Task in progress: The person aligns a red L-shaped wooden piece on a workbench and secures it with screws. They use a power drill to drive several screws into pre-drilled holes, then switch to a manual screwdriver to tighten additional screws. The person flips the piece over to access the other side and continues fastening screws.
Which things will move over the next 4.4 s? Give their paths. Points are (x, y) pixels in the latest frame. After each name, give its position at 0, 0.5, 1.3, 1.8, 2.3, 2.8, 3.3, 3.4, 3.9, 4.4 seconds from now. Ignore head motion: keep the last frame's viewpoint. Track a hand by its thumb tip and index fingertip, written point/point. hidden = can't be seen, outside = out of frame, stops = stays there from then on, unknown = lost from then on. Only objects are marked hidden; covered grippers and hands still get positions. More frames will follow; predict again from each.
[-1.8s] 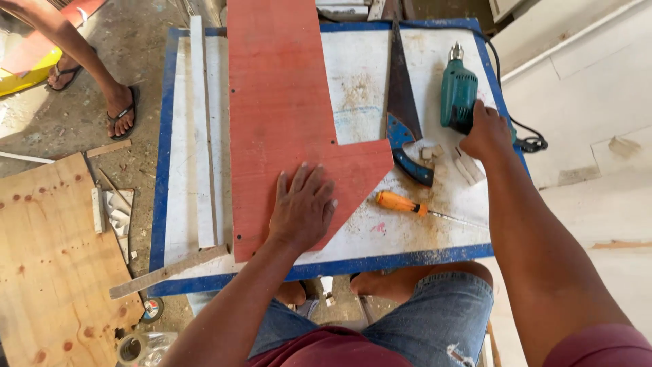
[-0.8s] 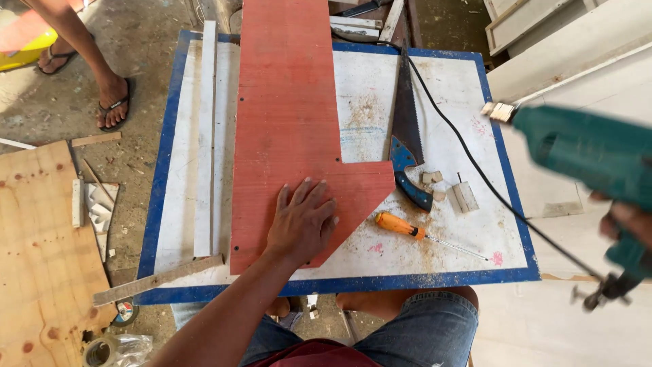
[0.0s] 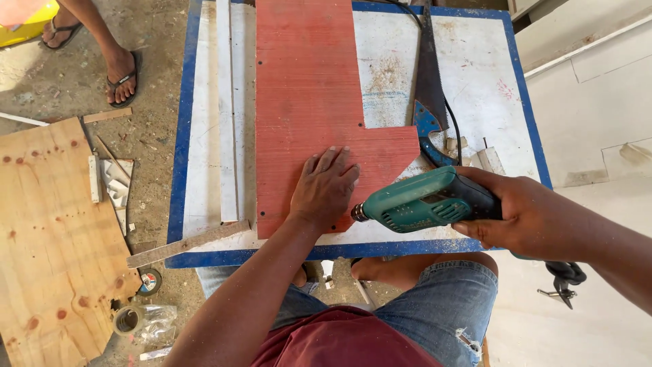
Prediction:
teal power drill: (433, 201) (425, 195) (385, 185) (374, 184) (373, 189) (368, 188) (370, 189) stops
right hand: (457, 229)/(440, 179) (452, 221)/(436, 161) (415, 214)/(377, 164) (412, 216)/(372, 167) (411, 222)/(361, 169) (408, 216)/(357, 167) (409, 221)/(359, 170) stops

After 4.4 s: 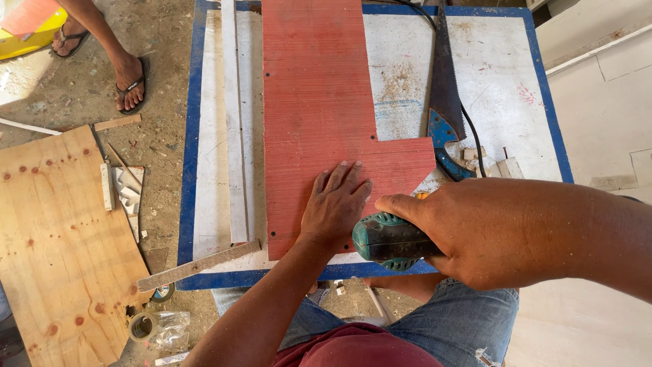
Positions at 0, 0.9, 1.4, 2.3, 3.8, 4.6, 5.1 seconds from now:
teal power drill: (393, 240) (415, 232) (399, 229) (404, 234) (549, 131) (516, 102) (517, 114)
red L-shaped wooden board: (320, 115) (320, 114) (317, 111) (319, 115) (324, 104) (326, 97) (330, 97)
left hand: (363, 203)/(368, 183) (360, 196)/(363, 176) (359, 197)/(364, 176) (366, 211)/(375, 180) (388, 224)/(377, 181) (392, 220)/(377, 183) (393, 221)/(376, 182)
right hand: (430, 265)/(376, 203) (444, 260)/(404, 200) (429, 256)/(393, 198) (437, 258)/(397, 193) (565, 167)/(569, 101) (521, 137)/(514, 100) (495, 157)/(492, 132)

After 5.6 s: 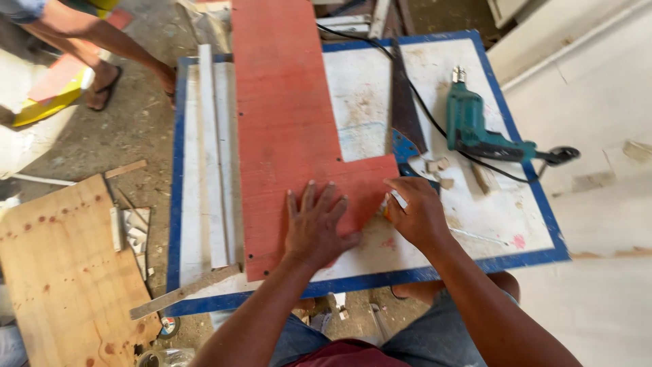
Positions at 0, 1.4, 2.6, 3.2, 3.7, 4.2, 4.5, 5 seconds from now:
left hand: (358, 238)/(344, 200) (355, 235)/(345, 202) (358, 236)/(344, 200) (342, 239)/(342, 198) (341, 235)/(341, 203) (342, 236)/(342, 202) (342, 236)/(343, 201) (350, 229)/(348, 191)
right hand: (387, 194)/(380, 180) (348, 164)/(359, 149) (363, 266)/(361, 248) (354, 257)/(349, 254) (353, 260)/(347, 251) (351, 265)/(342, 252) (350, 264)/(346, 256) (332, 248)/(345, 252)

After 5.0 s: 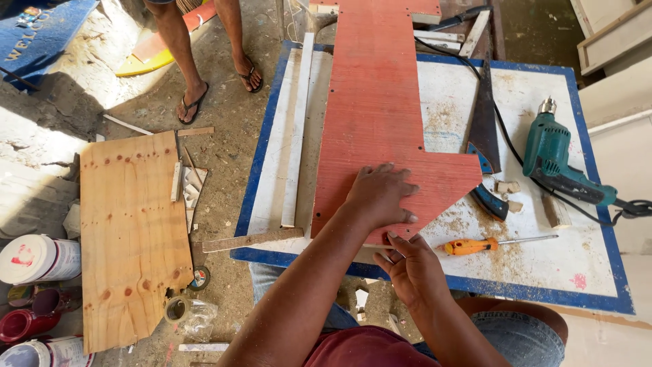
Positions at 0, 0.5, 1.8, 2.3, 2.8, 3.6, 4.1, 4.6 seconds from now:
red L-shaped wooden board: (373, 116) (387, 107) (485, 92) hidden hidden (448, 95) (398, 113) (384, 136)
left hand: (414, 221)/(419, 187) (479, 257)/(488, 217) (397, 98)/(394, 75) (406, 106)/(402, 84) (377, 123)/(382, 119) (367, 115)/(374, 116) (330, 138)/(343, 129) (381, 237)/(388, 224)
right hand: (392, 235)/(405, 241) (423, 284)/(433, 243) (591, 190)/(580, 180) unknown

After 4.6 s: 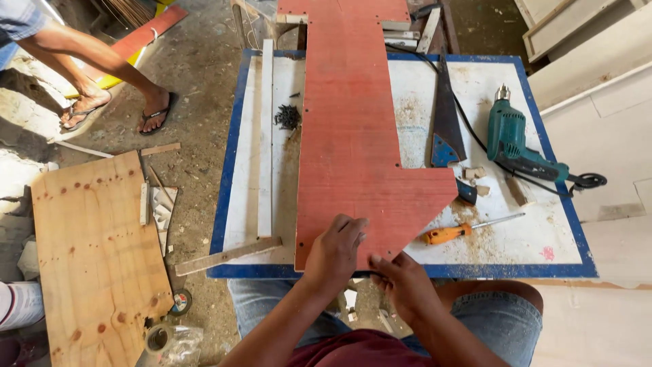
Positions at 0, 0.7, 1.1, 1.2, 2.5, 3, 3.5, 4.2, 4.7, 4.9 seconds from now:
small white wood block: hidden (390, 263) (385, 266) (385, 266) (393, 253) (394, 249) hidden hidden hidden hidden
left hand: (359, 234)/(364, 220) (369, 240)/(373, 237) (381, 246)/(385, 243) (380, 246)/(385, 247) (390, 249)/(392, 245) (380, 253)/(385, 240) (376, 261)/(380, 239) (346, 271)/(355, 249) (346, 272)/(338, 244) (343, 270)/(341, 244)
right hand: (373, 255)/(375, 251) (396, 261)/(397, 251) (411, 240)/(412, 230) (415, 237)/(414, 227) (393, 252)/(390, 244) (394, 253)/(394, 236) (406, 249)/(405, 237) (376, 251)/(374, 250) (379, 246)/(376, 246) (377, 245)/(376, 244)

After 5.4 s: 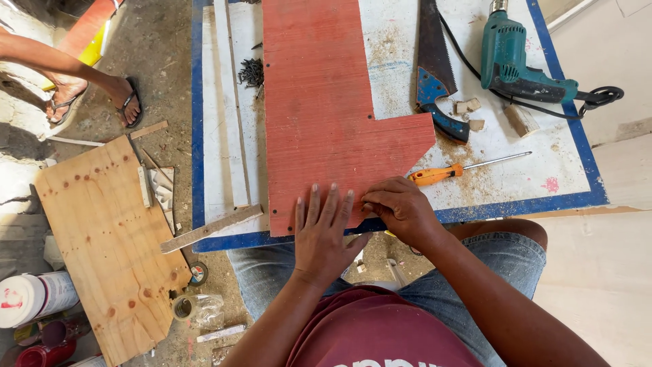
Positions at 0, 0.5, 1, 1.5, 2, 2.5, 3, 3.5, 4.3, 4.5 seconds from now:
orange-handled screwdriver: (444, 173) (444, 173) (444, 173) (444, 173) (444, 173) (444, 173) (444, 173) (438, 158) (409, 177) (408, 175)
left hand: (372, 231)/(350, 193) (363, 219)/(357, 191) (361, 218)/(355, 190) (364, 222)/(350, 189) (359, 220)/(348, 188) (359, 219)/(348, 189) (361, 218)/(348, 188) (368, 219)/(356, 191) (362, 216)/(356, 210) (362, 216)/(355, 209)
right hand: (363, 202)/(361, 199) (363, 205)/(359, 203) (362, 210)/(362, 211) (355, 210)/(368, 214) (355, 208)/(368, 213) (354, 209)/(368, 213) (374, 197)/(380, 200) (446, 165)/(434, 150) (401, 188)/(422, 146) (400, 185)/(421, 142)

